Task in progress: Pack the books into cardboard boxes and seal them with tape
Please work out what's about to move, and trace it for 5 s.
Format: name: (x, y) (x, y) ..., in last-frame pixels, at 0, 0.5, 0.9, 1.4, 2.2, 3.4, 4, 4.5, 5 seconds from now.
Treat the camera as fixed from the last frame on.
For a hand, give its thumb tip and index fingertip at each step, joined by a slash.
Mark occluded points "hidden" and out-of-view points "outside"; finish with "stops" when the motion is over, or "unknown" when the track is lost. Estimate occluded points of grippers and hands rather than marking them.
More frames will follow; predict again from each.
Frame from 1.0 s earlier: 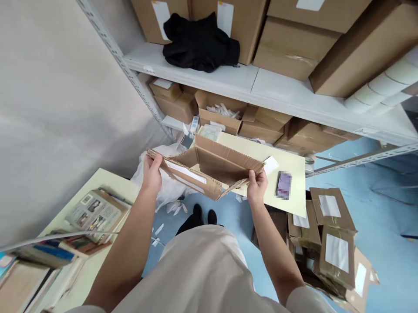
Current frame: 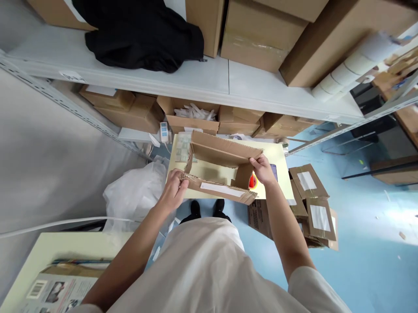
small cardboard box with white labels: (221, 169) (228, 168) (222, 174) (221, 181) (220, 174) (225, 177) (226, 179) (223, 185) (222, 185)
blue and orange tape dispenser: (252, 181) (252, 181) (252, 181) (252, 181) (252, 181) (250, 165) (253, 162) (239, 174) (242, 175)
left hand: (186, 180)/(186, 183) (200, 175)/(199, 177) (194, 175)/(191, 178) (195, 177)/(191, 175) (200, 171)/(196, 158) (221, 196)/(218, 167) (224, 199)/(217, 170) (222, 204)/(218, 173) (226, 170)/(229, 174)
right hand: (251, 159)/(248, 155) (245, 152)/(243, 152) (253, 158)/(246, 153) (241, 178)/(242, 163) (240, 183)/(246, 168) (256, 172)/(255, 168) (259, 166)/(257, 168) (241, 165)/(248, 173) (244, 168)/(251, 176)

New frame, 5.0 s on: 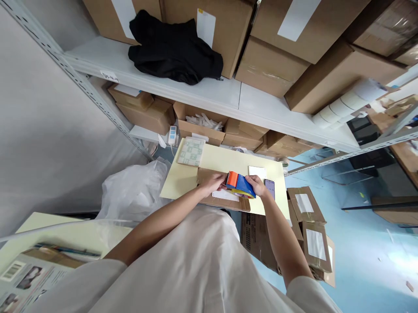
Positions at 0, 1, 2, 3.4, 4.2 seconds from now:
small cardboard box with white labels: (221, 191) (221, 191) (223, 188) (230, 185) (230, 184)
blue and orange tape dispenser: (240, 184) (240, 188) (243, 187) (274, 196) (259, 185)
left hand: (226, 176)/(229, 181) (187, 180)/(188, 185) (210, 205)/(218, 172) (249, 208)/(253, 185) (240, 201)/(239, 180)
right hand: (244, 177)/(250, 186) (242, 182)/(252, 190) (243, 181)/(247, 189) (270, 192)/(274, 198) (258, 193)/(258, 192)

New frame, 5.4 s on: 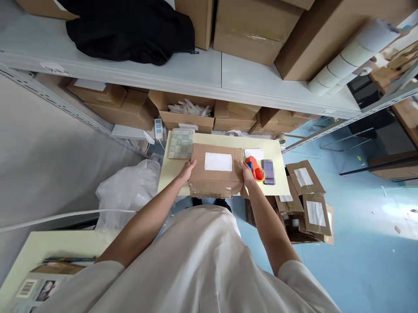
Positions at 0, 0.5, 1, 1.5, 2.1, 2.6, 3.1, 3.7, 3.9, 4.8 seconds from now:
small cardboard box with white labels: (217, 170) (215, 170) (223, 168) (223, 173) (224, 164) (226, 168) (227, 166) (228, 166) (226, 165) (221, 168)
pale green patterned book: (181, 143) (181, 143) (181, 143) (181, 143) (181, 143) (181, 143) (181, 143) (183, 143) (178, 140) (230, 160)
right hand: (239, 161)/(238, 161) (235, 193)/(235, 180) (258, 164)/(254, 163) (249, 177)/(244, 174) (243, 159)/(243, 146) (245, 187)/(252, 161) (242, 181)/(251, 161) (242, 180)/(251, 161) (241, 179)/(250, 160) (240, 177)/(243, 157)

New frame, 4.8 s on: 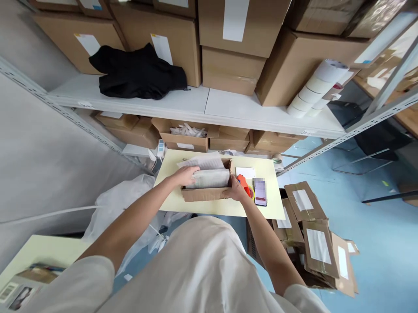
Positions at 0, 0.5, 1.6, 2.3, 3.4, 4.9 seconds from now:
small cardboard box with white labels: (208, 184) (207, 185) (194, 182) (196, 177) (199, 175) (193, 180)
blue and orange tape dispenser: (245, 186) (245, 186) (245, 186) (245, 186) (242, 178) (220, 176)
pale green patterned book: (208, 175) (206, 183) (170, 170) (170, 170) hidden hidden
left hand: (194, 182)/(199, 176) (199, 189)/(202, 177) (180, 157)/(178, 145) (172, 186)/(170, 175) (189, 193)/(190, 170) (165, 172)/(162, 175)
right hand: (225, 194)/(230, 175) (223, 196)/(228, 178) (217, 183)/(216, 172) (213, 179)/(229, 161) (244, 184)/(248, 179) (223, 170)/(227, 176)

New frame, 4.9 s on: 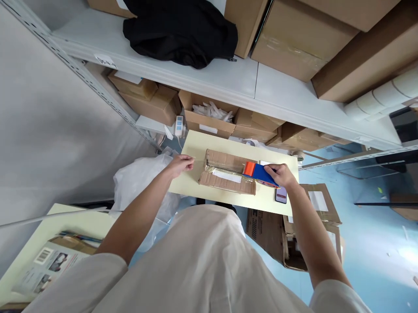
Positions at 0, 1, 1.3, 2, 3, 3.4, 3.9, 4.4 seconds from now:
blue and orange tape dispenser: (261, 174) (264, 175) (270, 179) (273, 185) (281, 193) (268, 184) (262, 186) (262, 186)
left hand: (199, 160)/(193, 162) (218, 187)/(231, 159) (217, 189)/(228, 160) unknown
right hand: (265, 168)/(265, 174) (269, 170)/(266, 173) (274, 175)/(268, 177) (274, 184)/(275, 187) (266, 182)/(265, 181) (266, 194)/(270, 184) (249, 173)/(249, 166) (243, 192)/(248, 177)

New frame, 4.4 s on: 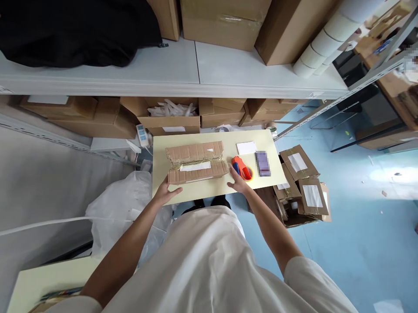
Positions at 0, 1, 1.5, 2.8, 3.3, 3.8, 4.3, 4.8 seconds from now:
small cardboard box with white labels: (197, 163) (198, 160) (203, 158) (214, 167) (207, 166) (206, 157) (205, 147) (205, 150)
blue and orange tape dispenser: (241, 169) (241, 169) (242, 169) (237, 192) (223, 201) (226, 181) (224, 155) (228, 161)
left hand: (182, 186)/(177, 173) (173, 165)/(175, 167) (213, 146)/(207, 134) (227, 164)/(224, 164) (221, 165)/(220, 159) unknown
right hand: (225, 181)/(226, 165) (222, 157)/(220, 155) (236, 177)/(239, 173) (240, 187)/(233, 192) (225, 195)/(219, 199) (230, 175)/(223, 176) (230, 147)/(228, 152) (231, 168)/(230, 156)

